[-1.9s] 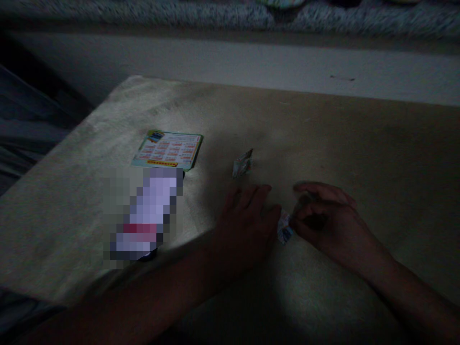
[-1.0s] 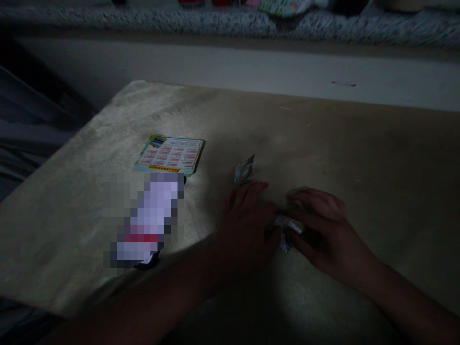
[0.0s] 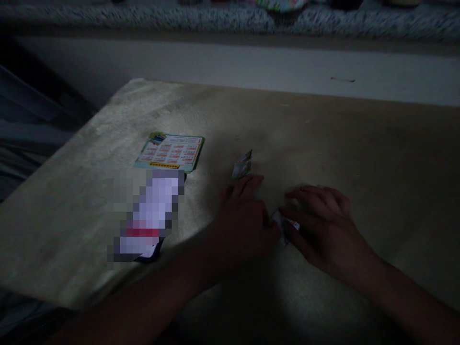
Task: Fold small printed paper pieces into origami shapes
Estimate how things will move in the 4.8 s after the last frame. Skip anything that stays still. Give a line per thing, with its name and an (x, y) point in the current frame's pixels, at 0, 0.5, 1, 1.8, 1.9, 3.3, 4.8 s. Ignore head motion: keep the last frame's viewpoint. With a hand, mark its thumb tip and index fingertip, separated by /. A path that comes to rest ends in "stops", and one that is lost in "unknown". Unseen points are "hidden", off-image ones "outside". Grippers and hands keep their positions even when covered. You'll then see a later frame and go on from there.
small folded printed paper: (283, 225) (283, 227) (284, 225) (293, 227) (293, 227) (294, 231) (288, 215)
left hand: (275, 223)/(266, 225) (271, 222)/(267, 227) (278, 229)/(274, 230) (289, 229)/(284, 235) (288, 229)/(282, 236) (293, 234)/(285, 241) (282, 212)/(274, 221)
right hand: (289, 227)/(280, 214) (289, 225)/(281, 213) (292, 221)/(290, 213) (299, 218)/(300, 210) (299, 217)/(304, 206) (297, 228)/(332, 228) (298, 227)/(300, 219)

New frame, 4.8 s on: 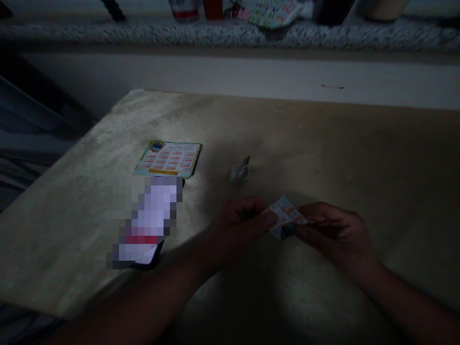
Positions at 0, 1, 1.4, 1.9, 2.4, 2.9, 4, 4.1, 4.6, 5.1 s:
small folded printed paper: (284, 218) (294, 236) (290, 220) (292, 215) (292, 216) (293, 219) (296, 227) (297, 228) (294, 225) (290, 222)
left hand: (278, 215)/(271, 224) (278, 239)/(286, 226) (273, 228)/(275, 222) (281, 231)/(282, 227) (282, 224)/(280, 230) (283, 226)/(268, 225) (292, 227)/(289, 238) (291, 228)/(288, 238) (293, 224)/(284, 236) (287, 222)/(281, 232)
right hand: (294, 229)/(295, 221) (298, 226)/(296, 207) (309, 235)/(312, 223) (310, 227)/(312, 223) (307, 222)/(313, 236) (306, 222)/(316, 237) (286, 238)/(290, 247) (288, 239)/(291, 248) (290, 235)/(293, 249) (298, 229)/(297, 246)

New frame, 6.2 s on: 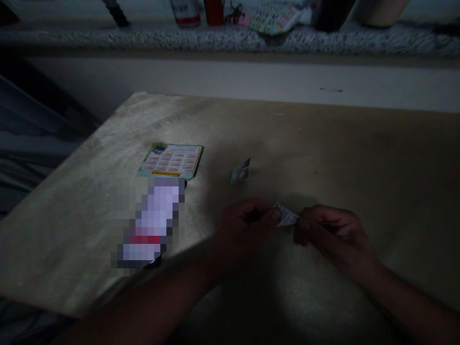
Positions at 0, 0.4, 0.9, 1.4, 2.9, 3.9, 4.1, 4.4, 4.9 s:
small folded printed paper: (285, 217) (283, 217) (310, 195) (303, 202) (298, 197) (308, 203) (307, 203) (307, 203) (310, 205)
left hand: (280, 214)/(275, 223) (281, 213)/(276, 223) (303, 188)/(296, 204) (306, 207)/(299, 222) (293, 209)/(297, 193) (299, 213)/(304, 209) (299, 213)/(303, 209) (300, 214)/(298, 198) (306, 218)/(306, 197)
right hand: (297, 223)/(301, 238) (290, 223)/(290, 234) (306, 198)/(306, 218) (303, 205)/(305, 225) (312, 200)/(310, 225) (305, 211)/(306, 208) (306, 211)/(305, 208) (307, 211)/(311, 209) (308, 212)/(310, 201)

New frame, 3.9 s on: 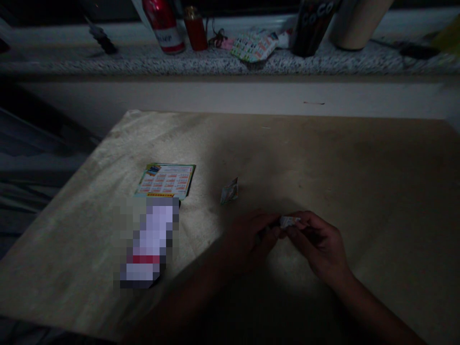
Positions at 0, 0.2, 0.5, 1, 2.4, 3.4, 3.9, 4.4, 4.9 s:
small folded printed paper: (288, 222) (288, 222) (288, 221) (289, 225) (297, 252) (289, 241) (288, 226) stops
left hand: (280, 233)/(286, 227) (280, 232)/(285, 227) (281, 232)/(281, 215) (284, 239)/(285, 219) (291, 256)/(291, 243) (286, 249)/(284, 236) (282, 236)/(279, 220) (280, 238)/(288, 231) (281, 232)/(285, 228)
right hand: (286, 230)/(286, 227) (287, 230)/(286, 227) (288, 229)/(291, 227) (288, 231)/(289, 222) (289, 249)/(278, 226) (298, 240)/(283, 219) (287, 236)/(285, 233) (291, 239)/(287, 235) (291, 230)/(290, 231)

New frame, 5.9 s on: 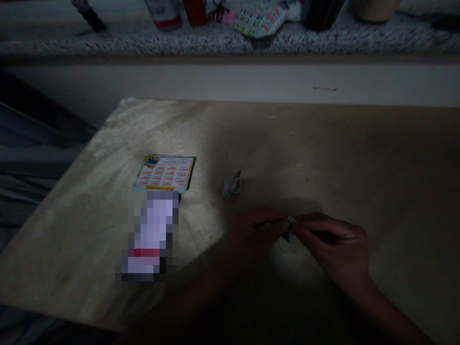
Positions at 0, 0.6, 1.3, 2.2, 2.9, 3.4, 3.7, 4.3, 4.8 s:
small folded printed paper: (289, 228) (287, 230) (290, 226) (296, 228) (296, 229) (291, 229) (288, 234) (292, 247) (294, 234)
left hand: (290, 223)/(291, 221) (286, 224)/(292, 223) (296, 238)/(291, 235) (299, 237)/(294, 245) (295, 237)/(294, 242) (299, 238)/(295, 246) (300, 239)/(298, 255) (304, 253)/(303, 273) (297, 240)/(304, 256)
right hand: (293, 230)/(296, 231) (291, 231)/(290, 232) (296, 231)/(296, 228) (303, 219)/(302, 227) (304, 217)/(301, 227) (297, 216)/(296, 231) (292, 222)/(294, 238) (296, 234)/(301, 259) (303, 224)/(300, 245)

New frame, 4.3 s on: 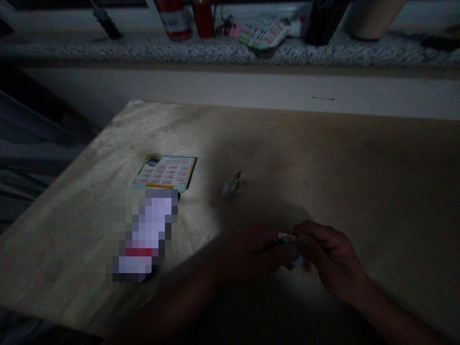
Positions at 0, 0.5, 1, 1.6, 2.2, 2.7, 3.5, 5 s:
small folded printed paper: (290, 247) (293, 234) (293, 220) (286, 224) (287, 225) (287, 224) (294, 241) (300, 252)
left hand: (303, 252)/(301, 275) (296, 240)/(303, 258) (300, 243)/(292, 213) (302, 248)/(291, 216) (297, 238)/(290, 226) (294, 231)/(286, 235) (298, 246)/(292, 265) (299, 246)/(281, 263)
right hand: (295, 234)/(300, 261) (302, 224)/(299, 246) (302, 215)/(301, 237) (297, 218)/(298, 240) (299, 220)/(299, 246) (296, 235)/(292, 250) (294, 247)/(296, 269) (298, 239)/(304, 272)

